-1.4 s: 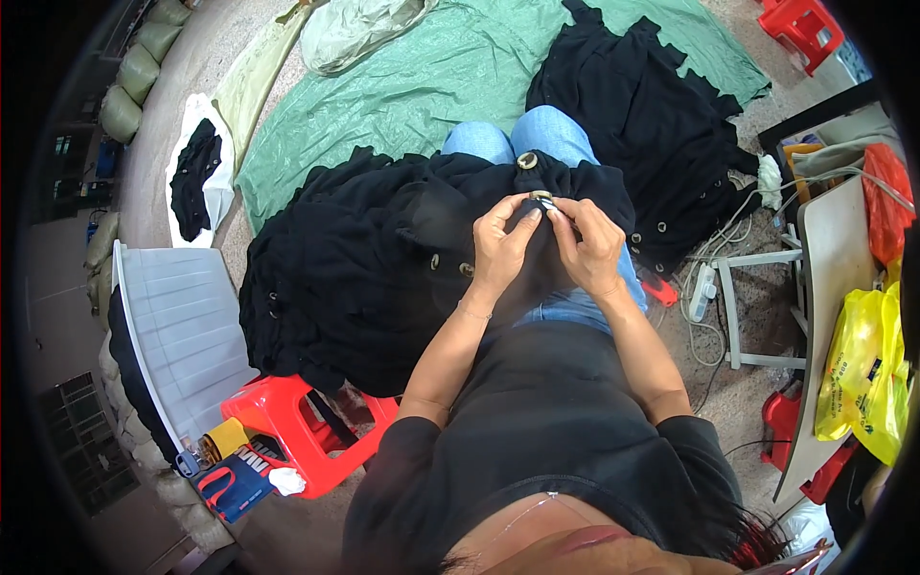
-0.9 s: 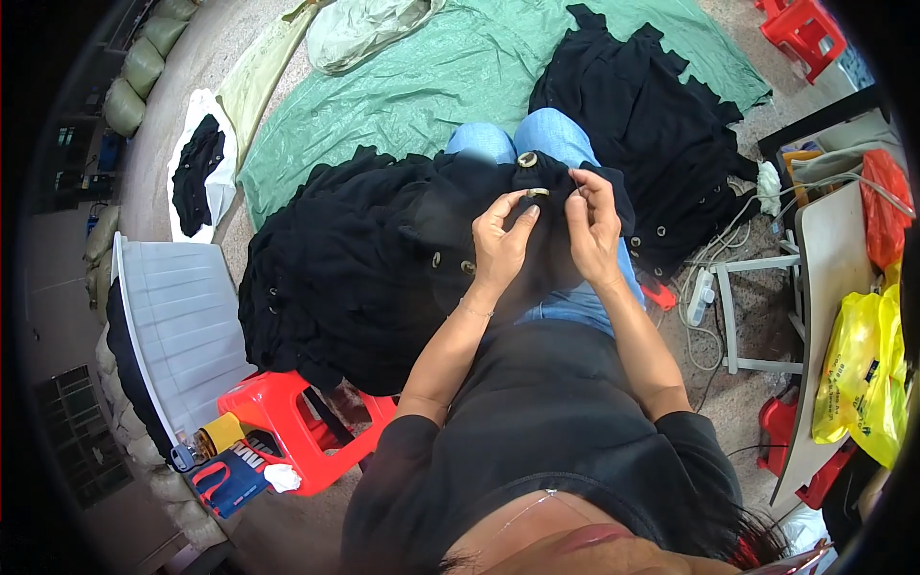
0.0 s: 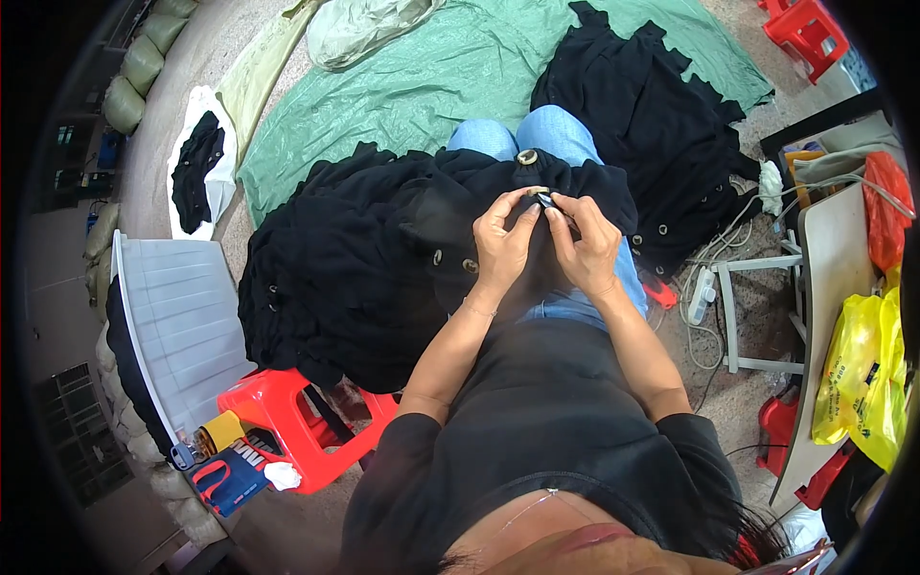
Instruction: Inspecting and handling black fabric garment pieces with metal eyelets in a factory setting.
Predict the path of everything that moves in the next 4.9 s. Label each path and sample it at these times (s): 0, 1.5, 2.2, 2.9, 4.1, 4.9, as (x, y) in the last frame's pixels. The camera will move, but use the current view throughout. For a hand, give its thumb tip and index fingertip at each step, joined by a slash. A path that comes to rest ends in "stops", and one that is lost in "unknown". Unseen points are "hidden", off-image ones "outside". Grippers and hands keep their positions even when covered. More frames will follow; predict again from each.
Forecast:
black buttoned garment: (517, 216) (530, 211) (532, 223) (562, 212) (549, 237) (552, 239)
small metal thread snips: (553, 206) (575, 203) (581, 205) (668, 151) (581, 214) (587, 218)
left hand: (536, 206)/(537, 192) (543, 209)/(547, 192) (547, 208)/(546, 192) (597, 239)/(600, 214) (548, 209)/(550, 204) (551, 213)/(552, 211)
right hand: (552, 211)/(558, 199) (568, 204)/(559, 183) (568, 201)/(566, 182) (641, 137)/(637, 132) (576, 220)/(582, 206) (581, 216)/(573, 194)

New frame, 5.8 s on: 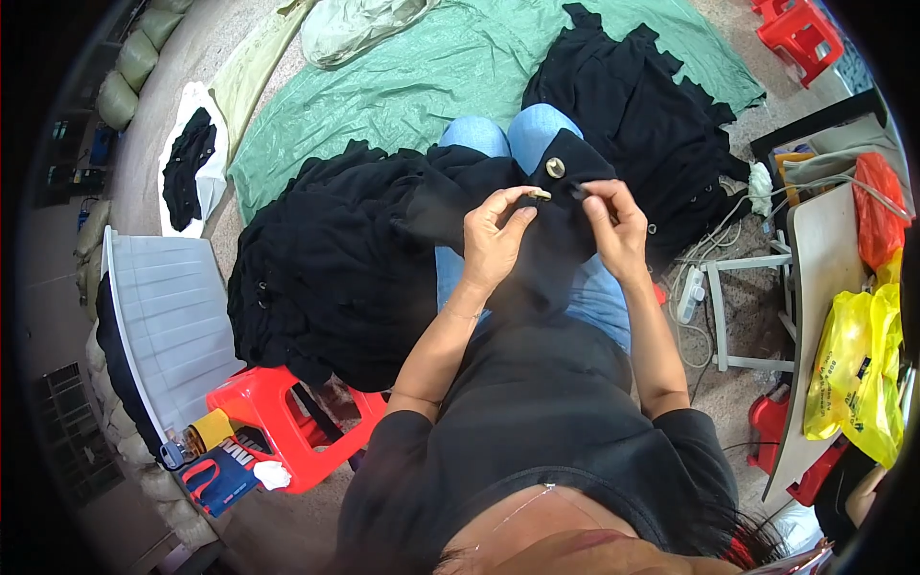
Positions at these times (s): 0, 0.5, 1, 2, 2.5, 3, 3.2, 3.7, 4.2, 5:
black buttoned garment: (538, 237) (538, 237) (538, 237) (540, 238) (539, 212) (587, 160) (549, 213) (534, 201) (533, 216) (534, 222)
small metal thread snips: (601, 206) (564, 210) (566, 211) (597, 209) (625, 149) (748, 110) (648, 142) (603, 179) (586, 182) (568, 195)
right hand: (587, 197)/(584, 188) (566, 213)/(572, 204) (565, 210)/(566, 204) (570, 205)/(572, 196) (606, 146)/(602, 145) (704, 95)/(696, 87) (623, 131)/(625, 115) (576, 175)/(569, 161) (562, 179)/(559, 170) (574, 197)/(579, 190)

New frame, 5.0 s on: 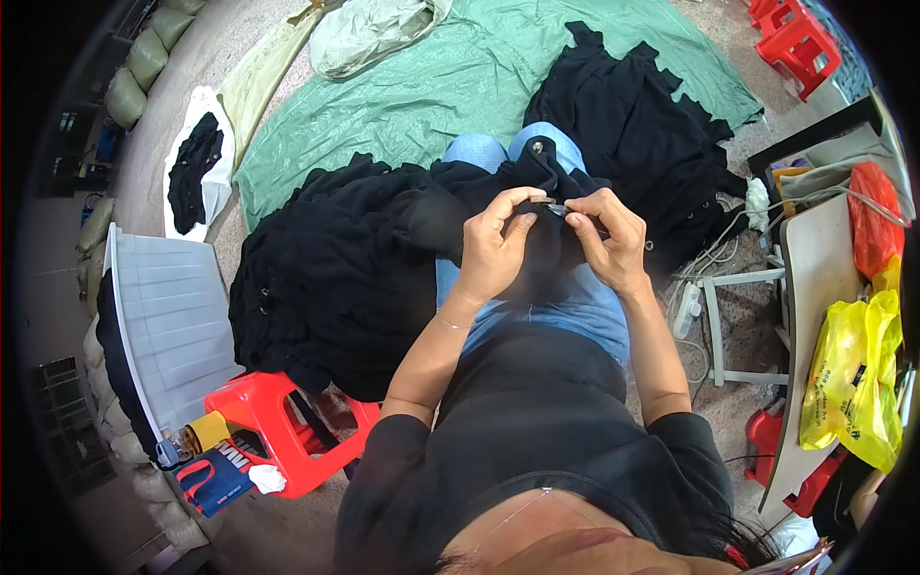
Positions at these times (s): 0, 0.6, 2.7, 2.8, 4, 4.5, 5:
black buttoned garment: (532, 237) (533, 238) (532, 236) (543, 238) (549, 252) (553, 217) (533, 197)
small metal thread snips: (565, 211) (560, 212) (571, 211) (579, 210) (606, 205) (611, 205) (593, 218)
left hand: (532, 213)/(537, 194) (534, 217)/(538, 196) (546, 209)/(559, 190) (547, 206)/(562, 186) (555, 217)/(561, 161) (560, 218)/(565, 196) (562, 222)/(556, 204)
right hand: (571, 213)/(576, 206) (565, 215)/(571, 208) (586, 217)/(579, 189) (590, 214)/(586, 186) (588, 197)/(595, 195) (584, 199)/(580, 202) (569, 205)/(569, 200)

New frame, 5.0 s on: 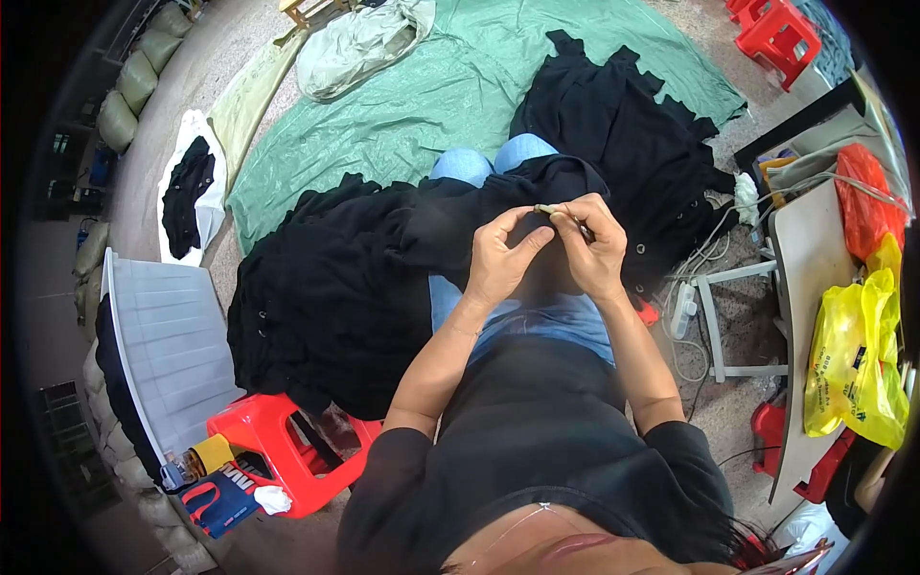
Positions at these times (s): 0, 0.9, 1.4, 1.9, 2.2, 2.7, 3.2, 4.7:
small metal thread snips: (581, 226) (562, 229) (565, 229) (561, 228) (597, 211) (612, 173) (602, 189) (587, 214)
right hand: (556, 215)/(556, 210) (566, 234)/(572, 223) (569, 232)/(576, 224) (565, 234)/(571, 225) (591, 216)/(589, 202) (593, 167)/(591, 166) (609, 201)/(610, 183) (583, 214)/(577, 200)

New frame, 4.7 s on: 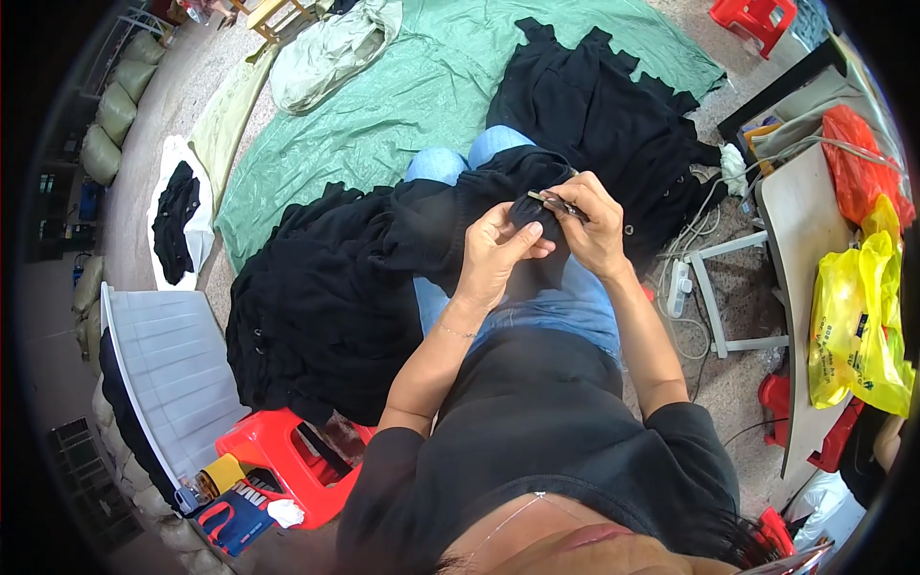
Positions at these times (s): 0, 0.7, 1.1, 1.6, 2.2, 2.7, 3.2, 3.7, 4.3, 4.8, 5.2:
black buttoned garment: (510, 201) (485, 235) (494, 235) (494, 255) (475, 267) (457, 272) (450, 272) stops
small metal thread snips: (565, 207) (570, 200) (583, 191) (564, 195) (506, 192) (527, 167) (512, 173) (518, 178) (537, 157) (506, 135) hidden
left hand: (538, 225)/(538, 213) (503, 240)/(524, 238) (437, 211)/(451, 202) (433, 247)/(448, 237) (423, 234)/(436, 222) (249, 204)/(209, 204) (234, 172)/(210, 149) (258, 122)/(235, 105) (255, 247)/(243, 238) (246, 536)/(241, 513) (150, 549)/(154, 474)
right hand: (561, 207)/(553, 194) (567, 193)/(560, 185) (571, 177)/(557, 182) (551, 189)/(540, 179) (485, 186)/(481, 188) (512, 158)/(501, 168) (494, 171)/(487, 180) (497, 177)/(491, 187) (517, 147)/(508, 157) (483, 140)/(475, 129) outside/(330, 208)

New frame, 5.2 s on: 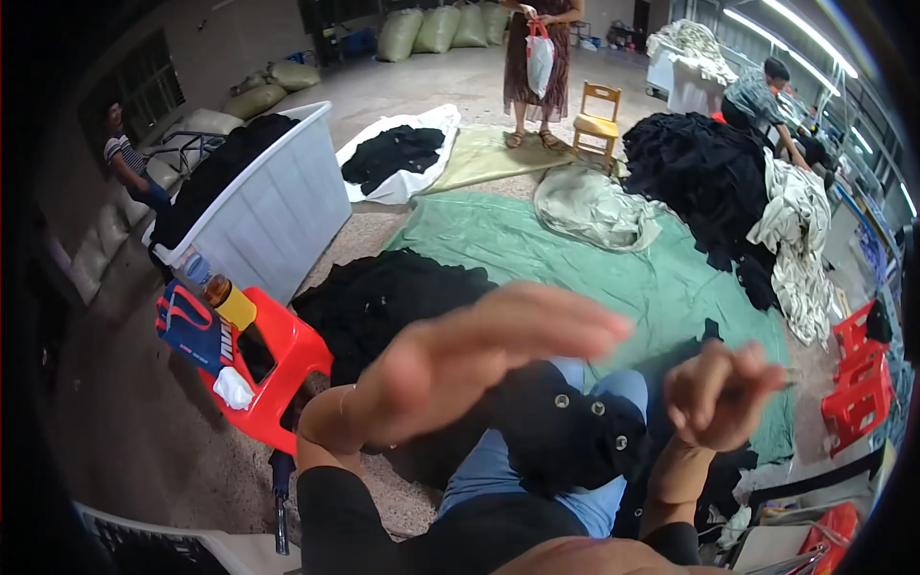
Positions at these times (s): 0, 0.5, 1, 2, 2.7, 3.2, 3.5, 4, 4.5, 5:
small metal thread snips: hidden hidden hidden (660, 360) (652, 365) (641, 350) (630, 354) (589, 476) (568, 492) (578, 484)
blue bag with red handles: (193, 328) (193, 328) (193, 328) (193, 328) (196, 326) (187, 254) (429, 313) (557, 411) (539, 418) (540, 413)
left hand: (439, 350)/(593, 365) (328, 561)/outside (298, 467)/(416, 533) (161, 343)/(159, 336) (177, 314)/(172, 315) (176, 262)/(179, 254) (390, 324)/(399, 320) (522, 425)/(535, 409) (512, 417)/(527, 407) (533, 410)/(530, 415)
right hand: (779, 378)/(713, 389) (776, 509)/outside (776, 461)/(678, 516) (648, 354)/(642, 372) (637, 361)/(635, 379) (627, 345)/(619, 356) (607, 344)/(593, 349) (592, 448)/(588, 437) (569, 464)/(566, 451) (585, 464)/(583, 452)

